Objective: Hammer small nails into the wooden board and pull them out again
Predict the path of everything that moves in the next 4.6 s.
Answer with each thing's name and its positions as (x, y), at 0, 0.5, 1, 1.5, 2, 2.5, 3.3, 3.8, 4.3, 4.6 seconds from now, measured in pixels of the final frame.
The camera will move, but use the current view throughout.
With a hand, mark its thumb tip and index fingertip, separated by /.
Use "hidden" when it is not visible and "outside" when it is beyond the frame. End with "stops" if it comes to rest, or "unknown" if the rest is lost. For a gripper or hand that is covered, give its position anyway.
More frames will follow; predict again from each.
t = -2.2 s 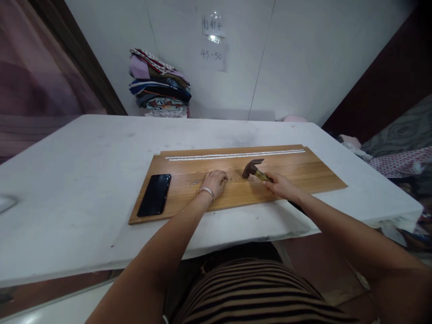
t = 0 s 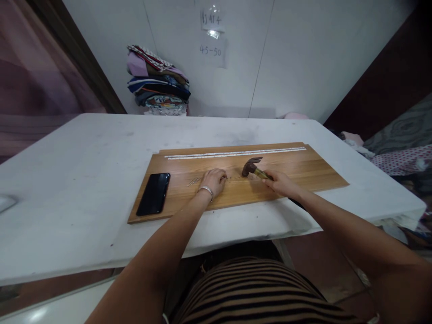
left hand: (223, 178)/(227, 179) (223, 178)/(227, 179) (223, 179)/(227, 180) (223, 180)/(227, 180) (223, 180)/(227, 180) (223, 179)/(227, 180) (204, 177)/(207, 177) (195, 181)/(197, 185) (199, 183)/(202, 187) (199, 183)/(201, 188)

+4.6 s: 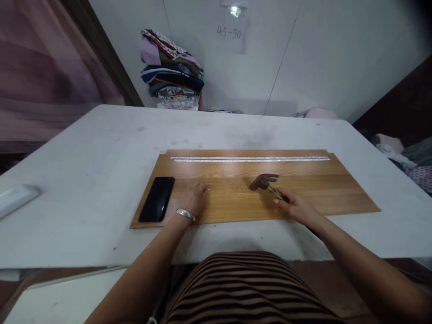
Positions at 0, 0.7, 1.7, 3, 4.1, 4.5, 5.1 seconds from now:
left hand: (204, 190)/(205, 194) (205, 193)/(204, 197) (202, 193)/(201, 196) (199, 195)/(202, 200) (209, 197)/(212, 195) (215, 191)/(214, 193) (218, 192)/(218, 194)

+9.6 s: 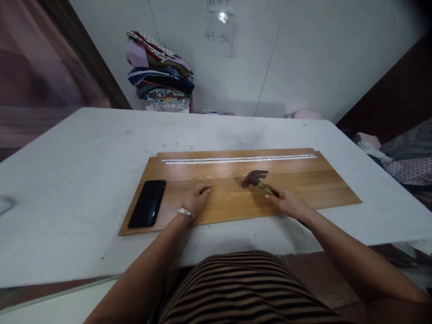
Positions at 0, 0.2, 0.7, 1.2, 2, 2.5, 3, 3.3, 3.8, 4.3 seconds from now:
claw hammer with yellow and black handle: (266, 188) (265, 191) (265, 190) (265, 190) (266, 185) (248, 170) (216, 163) (232, 177) (238, 182) (239, 179)
left hand: (209, 189)/(212, 189) (209, 190)/(212, 189) (208, 188)/(212, 188) (209, 190)/(213, 188) (208, 189)/(210, 190) (246, 153)/(246, 159) (225, 166)/(224, 164) (235, 179)/(234, 177) (242, 186)/(239, 183) (242, 184)/(240, 182)
right hand: (265, 195)/(258, 189) (264, 197)/(257, 191) (264, 196)/(257, 190) (264, 197)/(257, 191) (264, 191)/(258, 183) (240, 176)/(233, 161) (296, 170)/(294, 166) (304, 177)/(304, 178) (304, 177)/(304, 178) (300, 174)/(304, 175)

